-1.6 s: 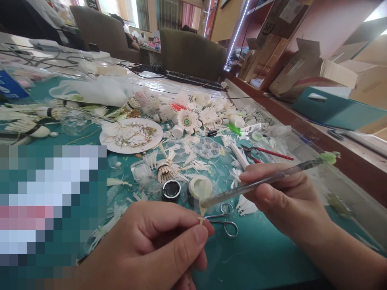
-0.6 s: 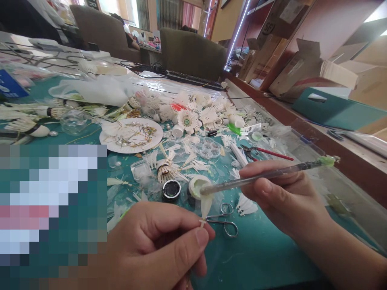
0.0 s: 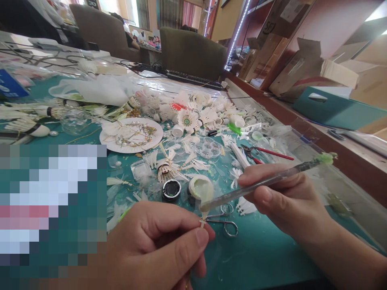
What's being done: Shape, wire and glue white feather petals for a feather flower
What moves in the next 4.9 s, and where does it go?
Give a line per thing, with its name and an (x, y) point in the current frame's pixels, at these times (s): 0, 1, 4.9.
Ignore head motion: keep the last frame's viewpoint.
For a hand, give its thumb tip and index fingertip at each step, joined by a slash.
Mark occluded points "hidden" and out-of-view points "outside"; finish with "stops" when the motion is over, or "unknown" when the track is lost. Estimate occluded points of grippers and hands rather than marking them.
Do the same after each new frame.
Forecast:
thin clear-handled brush: (268, 181) (263, 175) (225, 194)
white UV pen light: (239, 155) (239, 155) (281, 131)
right hand: (254, 190)/(241, 182) (258, 175)/(246, 176) (260, 130)/(255, 131)

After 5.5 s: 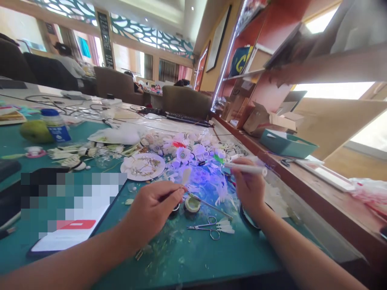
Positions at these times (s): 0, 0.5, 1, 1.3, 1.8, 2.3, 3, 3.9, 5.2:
pale green-tinted feather petal: (186, 176) (181, 153) (184, 159) stops
white UV pen light: (245, 168) (215, 154) (206, 164) (204, 166) (206, 165) (205, 165) stops
left hand: (183, 190)/(184, 207) (184, 166)/(180, 163) (183, 172)/(179, 171) (182, 172)/(179, 171) (183, 171)/(179, 170) (183, 170)/(180, 169) (186, 168)/(183, 165) stops
right hand: (234, 168)/(233, 164) (207, 159)/(216, 139) (196, 169)/(211, 149) (195, 170)/(210, 149) (197, 170)/(212, 149) (197, 170)/(212, 149) (197, 169)/(210, 149) (195, 169)/(207, 149) (194, 170)/(205, 150)

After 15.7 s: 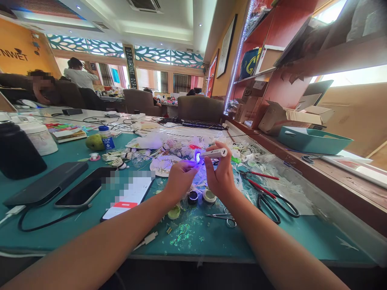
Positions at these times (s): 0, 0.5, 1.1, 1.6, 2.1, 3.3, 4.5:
white UV pen light: (215, 153) (215, 154) (216, 155) (218, 154) (217, 154) (217, 156) (223, 148)
right hand: (208, 158)/(213, 143) (205, 158)/(208, 154) (204, 157)/(207, 159) (206, 156)/(208, 154) (206, 156)/(208, 154) (211, 161)/(215, 148) (214, 152)/(224, 146)

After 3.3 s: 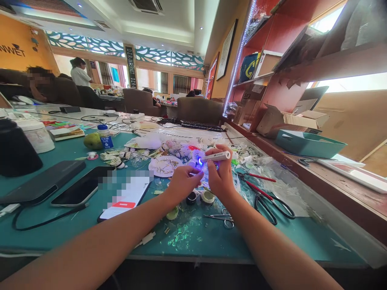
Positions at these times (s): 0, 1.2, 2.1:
white UV pen light: (216, 157) (222, 150) (217, 154)
right hand: (210, 162)/(214, 149) (214, 154)/(223, 147) (212, 160)/(214, 149)

